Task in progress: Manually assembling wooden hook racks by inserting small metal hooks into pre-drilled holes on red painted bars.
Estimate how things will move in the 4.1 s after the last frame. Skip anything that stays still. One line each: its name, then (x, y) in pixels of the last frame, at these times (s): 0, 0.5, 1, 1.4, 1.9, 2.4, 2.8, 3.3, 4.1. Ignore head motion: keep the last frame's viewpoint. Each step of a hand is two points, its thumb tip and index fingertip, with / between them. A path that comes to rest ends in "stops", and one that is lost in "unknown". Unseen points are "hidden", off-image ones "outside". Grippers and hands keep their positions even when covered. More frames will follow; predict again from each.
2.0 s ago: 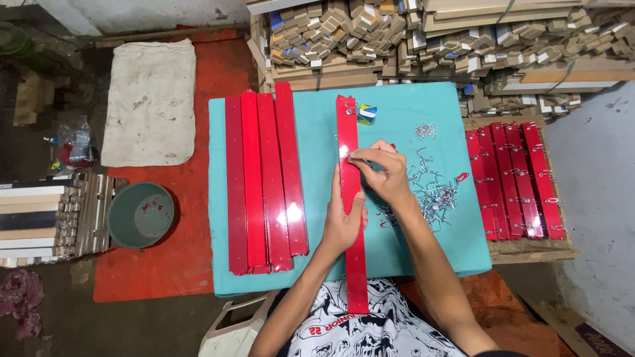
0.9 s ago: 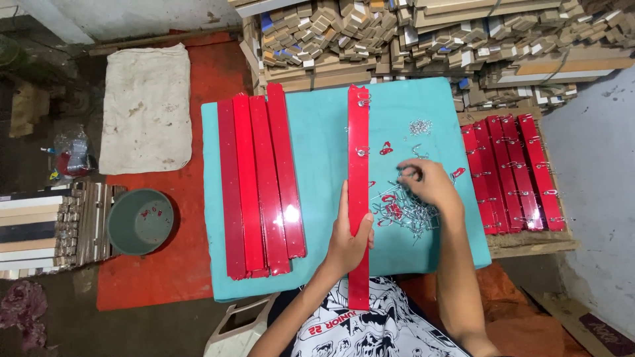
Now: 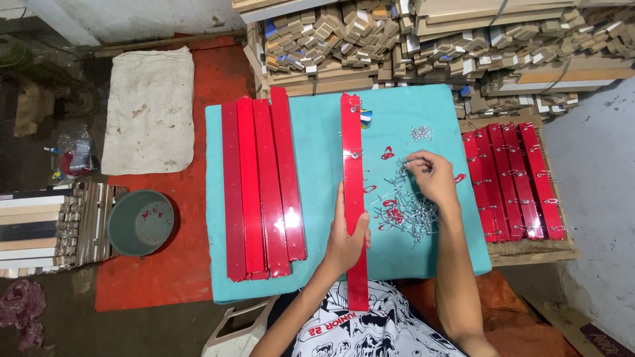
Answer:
small metal hook: (407, 164) (403, 163) (392, 169) (366, 193) (367, 195) (364, 196) (356, 203) stops
left hand: (366, 215)/(350, 184) (367, 213)/(350, 184) (366, 214)/(350, 183) (365, 215)/(348, 184) (366, 216)/(347, 183) (366, 216)/(347, 185) (364, 216)/(341, 184) (368, 220)/(341, 184) (364, 219)/(336, 182)
right hand: (410, 168)/(405, 160) (411, 166)/(412, 160) (395, 171)/(400, 163) (377, 194)/(372, 191) (377, 195)/(373, 196) (377, 196)/(370, 197) (371, 205)/(363, 208) (364, 206)/(358, 209) (362, 204)/(360, 194)

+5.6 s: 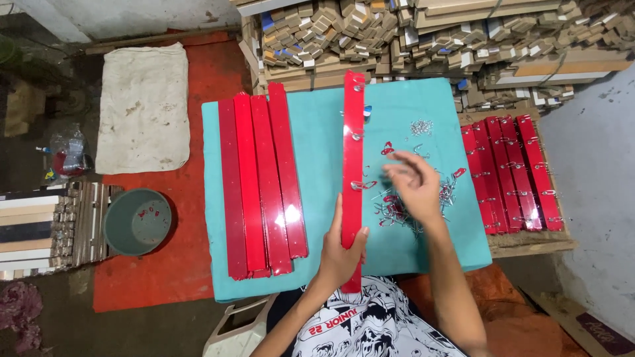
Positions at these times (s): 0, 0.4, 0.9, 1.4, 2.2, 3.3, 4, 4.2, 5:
red painted wooden bar: (352, 184) (331, 176) (324, 167) (317, 145) (306, 119) (299, 126) stops
small metal hook: (355, 137) (329, 127) (320, 117) (311, 93) (300, 67) (293, 78) (293, 81) (293, 81) (300, 83)
small metal hook: (357, 185) (333, 177) (325, 167) (319, 146) (307, 118) (299, 126) (299, 127) (300, 128) (305, 126)
small metal hook: hidden hidden hidden hidden hidden (400, 147) (396, 150) (401, 149) (369, 149)
left hand: (366, 230)/(346, 198) (350, 221)/(325, 189) (344, 210)/(319, 179) (338, 189)/(309, 156) (327, 164)/(297, 130) (320, 168)/(289, 138) (320, 170)/(288, 137) (320, 171)/(290, 137) (318, 186)/(291, 140)
right hand: (390, 173)/(394, 154) (418, 151)/(419, 145) (421, 139)/(416, 133) (412, 139)/(414, 139) (404, 138)/(404, 136) (399, 144)/(407, 135) (401, 149)/(409, 147) (402, 152)/(402, 147) (374, 153)/(368, 145)

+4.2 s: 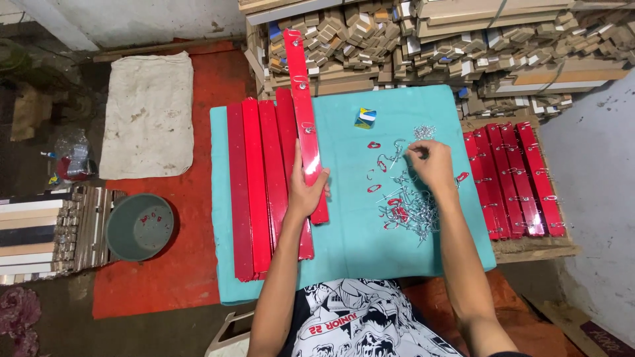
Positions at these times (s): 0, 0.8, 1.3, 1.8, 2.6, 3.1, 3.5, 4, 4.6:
red painted wooden bar: (307, 129) (310, 129) (310, 128) (308, 129) (307, 130) (307, 132) (307, 130) (309, 129) (300, 105)
small metal hook: (302, 84) (307, 86) (306, 84) (303, 86) (303, 87) (304, 89) (303, 87) (305, 84) (293, 60)
small metal hook: (308, 129) (312, 128) (311, 127) (309, 127) (308, 129) (309, 130) (308, 129) (310, 129) (300, 104)
small metal hook: (405, 152) (374, 150) (333, 161) (323, 168) (315, 170) (316, 172) (315, 171) (315, 171) (309, 148)
left hand: (327, 171)/(297, 138) (324, 187)/(298, 142) (327, 186)/(299, 142) (328, 184)/(301, 142) (334, 181)/(299, 143) (336, 183)/(299, 144) (331, 180)/(295, 139) (331, 187)/(299, 142) (333, 178)/(300, 139)
right hand: (406, 154)/(406, 150) (379, 155)/(374, 147) (334, 167)/(337, 156) (328, 174)/(330, 163) (317, 173)/(314, 168) (316, 174)/(315, 169) (317, 175)/(313, 166) (309, 142)/(308, 148) (302, 117)/(303, 125)

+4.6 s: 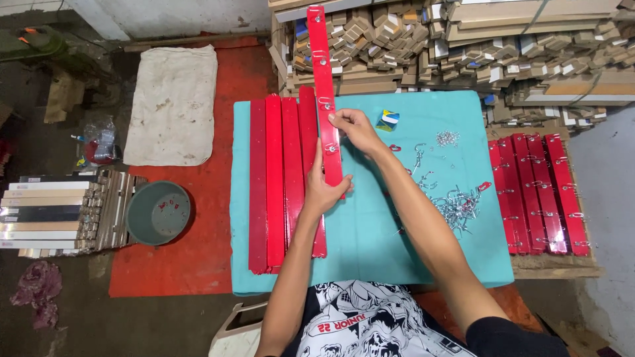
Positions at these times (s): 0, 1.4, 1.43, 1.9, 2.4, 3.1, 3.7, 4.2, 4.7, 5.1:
small metal hook: (321, 60) (331, 54) stops
small metal hook: hidden hidden hidden hidden (424, 175) (423, 165) (412, 163) (409, 170) (382, 175) (350, 171)
right hand: (326, 117)/(326, 124) (421, 166)/(419, 158) (418, 170)/(415, 162) (424, 175)/(418, 169) (423, 182)/(424, 172) (426, 170)/(424, 164) (418, 163)/(411, 164) (414, 175)/(410, 168) (384, 179)/(377, 167) (350, 176)/(353, 169)

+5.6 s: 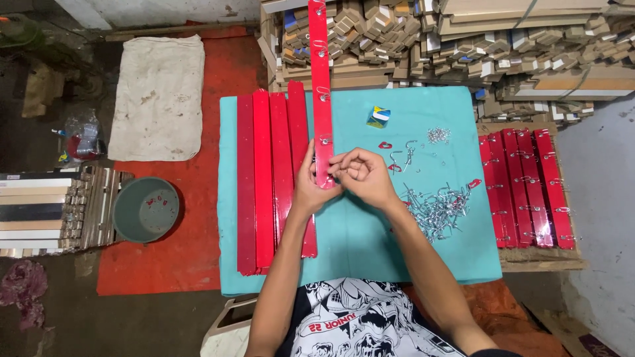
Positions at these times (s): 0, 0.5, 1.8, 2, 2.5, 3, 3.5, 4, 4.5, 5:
small metal hook: (320, 52) (319, 53) (318, 53) (318, 52) (318, 53) (314, 53) (311, 57) stops
right hand: (335, 174)/(341, 168) (333, 183)/(337, 180) (334, 169)/(328, 171) (333, 167)/(330, 164) (333, 172)/(329, 168) (333, 184)/(329, 183) stops

